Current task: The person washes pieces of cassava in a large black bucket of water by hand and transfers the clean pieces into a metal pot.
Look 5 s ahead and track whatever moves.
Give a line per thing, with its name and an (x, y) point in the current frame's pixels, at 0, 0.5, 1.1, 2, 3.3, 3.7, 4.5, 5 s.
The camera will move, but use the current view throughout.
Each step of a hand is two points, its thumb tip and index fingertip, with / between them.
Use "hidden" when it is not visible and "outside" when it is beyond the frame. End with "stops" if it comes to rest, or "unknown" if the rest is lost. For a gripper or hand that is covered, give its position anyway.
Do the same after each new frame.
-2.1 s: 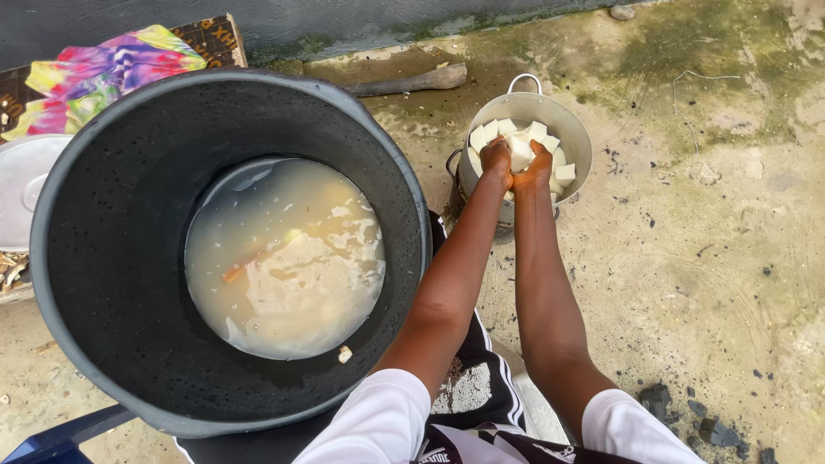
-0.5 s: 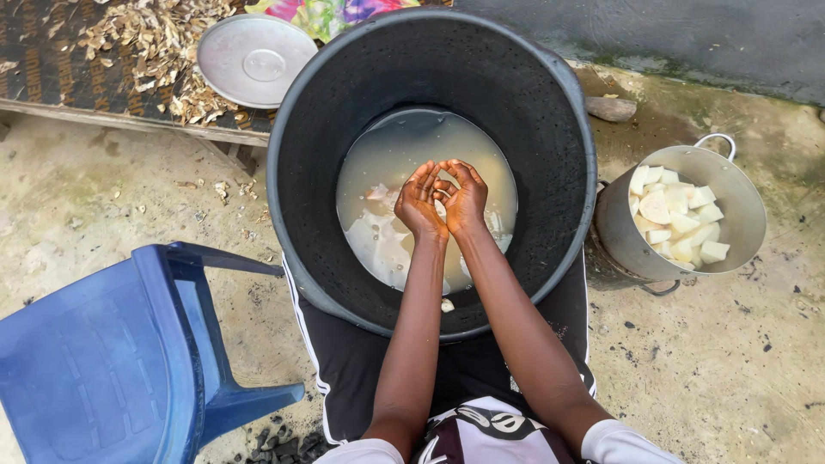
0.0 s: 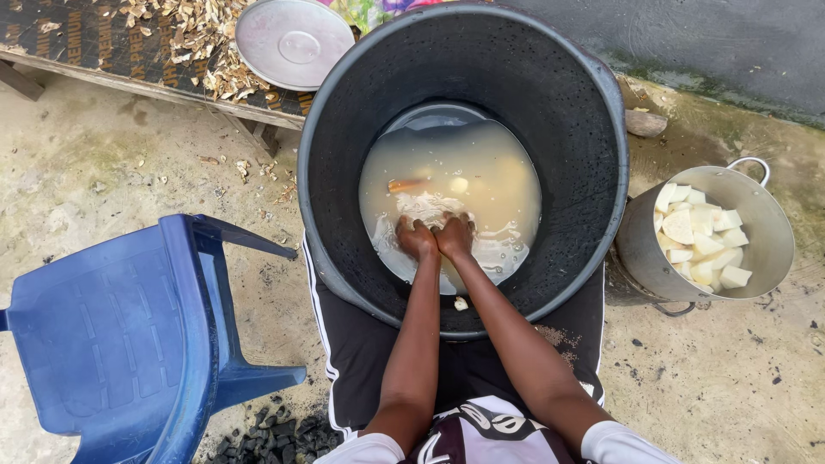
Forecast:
left hand: (415, 220)/(402, 217) (420, 218)/(408, 218) (435, 204)/(427, 214) (415, 192)/(451, 194) (407, 211)/(377, 207) (423, 215)/(411, 222) (421, 207)/(429, 214) (424, 205)/(429, 214)
right hand: (433, 224)/(444, 212) (462, 217)/(486, 212) (470, 214)/(482, 222) (498, 192)/(473, 191) (488, 210)/(522, 198) (478, 214)/(497, 217) (467, 206)/(453, 220) (456, 215)/(454, 226)

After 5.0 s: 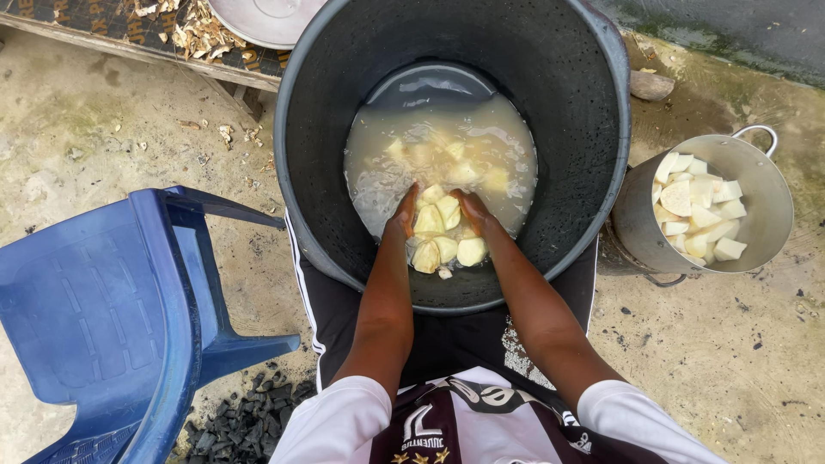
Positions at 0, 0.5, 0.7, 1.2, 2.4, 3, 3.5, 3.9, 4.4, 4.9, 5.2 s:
white cassava chunk: hidden hidden hidden (406, 141) (434, 176) (384, 185) (410, 198) (431, 187) (457, 199) (465, 179) (471, 158)
left hand: (413, 179)/(419, 188) (403, 174)/(416, 176) (405, 167)/(423, 162) (406, 153)/(394, 130) (431, 173)/(440, 163) (392, 185)/(368, 182) (410, 178)/(421, 183) (414, 172)/(429, 169) (429, 201)/(424, 188) (445, 179)/(449, 175) (455, 159)/(456, 149)
right hand: (447, 189)/(446, 201) (456, 186)/(444, 195) (471, 164)/(458, 168) (455, 178)/(457, 187) (463, 195)/(469, 186) (442, 196)/(448, 195) (458, 172)/(453, 177) (446, 182)/(450, 166) (454, 208)/(461, 186) (460, 188)/(466, 167) (490, 146)/(475, 145)

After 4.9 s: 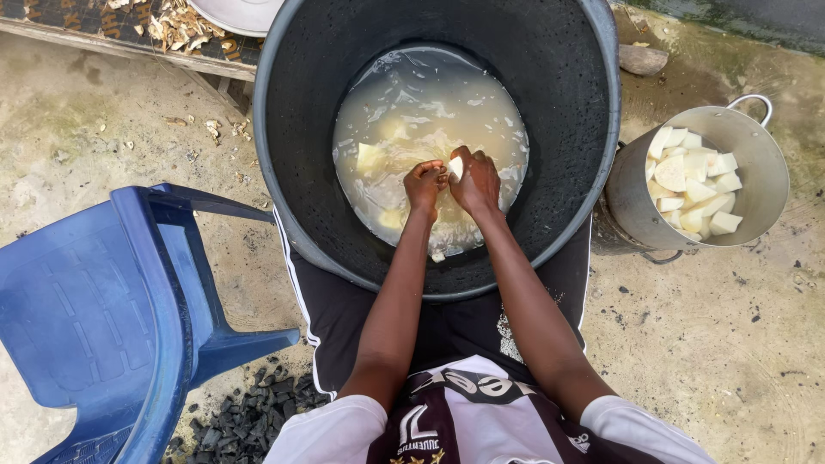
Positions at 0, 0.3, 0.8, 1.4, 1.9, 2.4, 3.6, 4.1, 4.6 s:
white cassava chunk: (456, 168) (461, 145) (585, 83) (711, 169) hidden hidden hidden hidden hidden
handful of pale yellow cassava pieces: hidden hidden hidden hidden hidden hidden hidden (436, 208) (456, 208)
left hand: (437, 168)/(441, 164) (445, 148)/(447, 136) (561, 74)/(569, 64) (702, 156)/(707, 150) (688, 166)/(693, 160) (711, 109)/(726, 94) (389, 172)/(367, 168) (427, 183)/(434, 193) (459, 182)/(458, 175)
right hand: (452, 177)/(457, 155) (480, 133)/(465, 132) (617, 83)/(601, 63) (727, 172)/(733, 162) (717, 186)/(719, 187) (752, 116)/(749, 107) (456, 188)/(470, 192) (453, 180)/(453, 188) (461, 172)/(465, 172)

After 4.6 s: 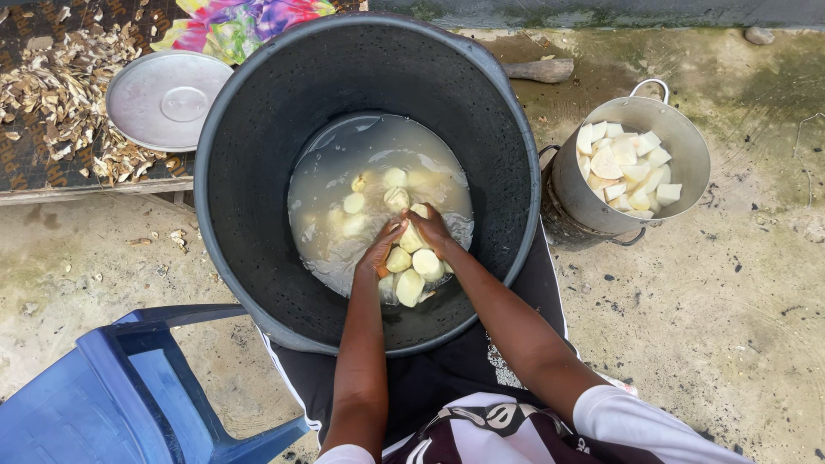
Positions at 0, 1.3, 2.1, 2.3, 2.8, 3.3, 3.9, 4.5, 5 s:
handful of pale yellow cassava pieces: (411, 245) (417, 217) (411, 231) (414, 227) (414, 208) (416, 206) (400, 228) (400, 235) (400, 235)
left hand: (403, 221)/(404, 214) (385, 207)/(388, 192) (398, 217)/(395, 209) (379, 209)/(399, 213) (377, 206)/(384, 193) (397, 207)/(383, 186) (379, 217)/(362, 216) (395, 255)/(387, 228) (387, 224)/(383, 220)
right hand: (404, 212)/(410, 209) (444, 186)/(431, 185) (416, 211)/(426, 195) (435, 186)/(418, 202) (446, 174)/(433, 167) (443, 174)/(428, 166) (429, 217)/(445, 195) (423, 227)/(421, 207) (399, 209)/(395, 222)

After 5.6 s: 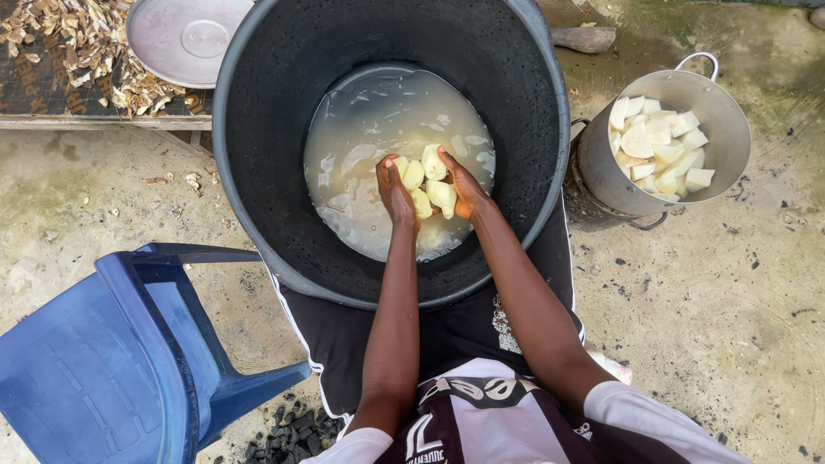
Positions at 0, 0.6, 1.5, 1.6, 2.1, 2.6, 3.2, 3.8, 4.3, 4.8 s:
handful of pale yellow cassava pieces: (425, 180) (449, 124) (665, 124) (667, 142) stops
handful of pale yellow cassava pieces: hidden hidden hidden hidden hidden hidden hidden hidden (411, 238) (411, 221)
left hand: (390, 160)/(398, 159) (404, 96)/(421, 90) (684, 83)/(664, 70) (684, 108)/(666, 97) (648, 123)/(645, 124) (572, 86)/(579, 83) (400, 180)/(401, 175) (395, 216)/(385, 220) (394, 203)/(389, 216) (390, 198)/(399, 205)
right hand: (440, 148)/(422, 163) (483, 86)/(452, 95) (710, 107)/(683, 97) (699, 133)/(675, 121) (707, 144)/(684, 152) (593, 93)/(585, 90) (412, 172)/(412, 174) (414, 217)/(427, 207) (403, 203)/(424, 202) (416, 191)/(417, 199)

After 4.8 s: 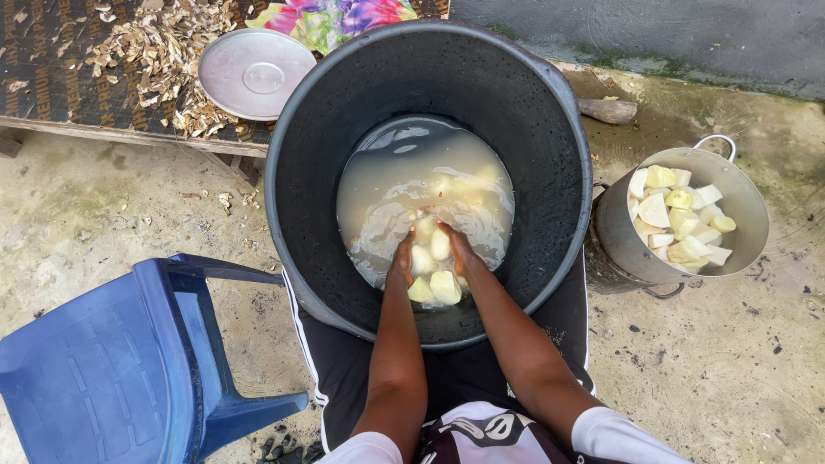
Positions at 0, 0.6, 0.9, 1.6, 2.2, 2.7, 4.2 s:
handful of pale yellow cassava pieces: (429, 250) (429, 246) (429, 248) (435, 232) (437, 198) (444, 187) (453, 190)
left hand: (413, 226)/(419, 234) (412, 229)/(416, 228) (418, 234)/(411, 222) (428, 213)/(425, 213) (418, 189)/(415, 179) (423, 179)/(419, 165) (432, 174)/(423, 168)
right hand: (438, 222)/(437, 230) (441, 223)/(429, 226) (434, 230)/(431, 226) (442, 218)/(437, 211) (458, 180)/(445, 166) (468, 171)/(454, 153) (483, 172)/(467, 163)

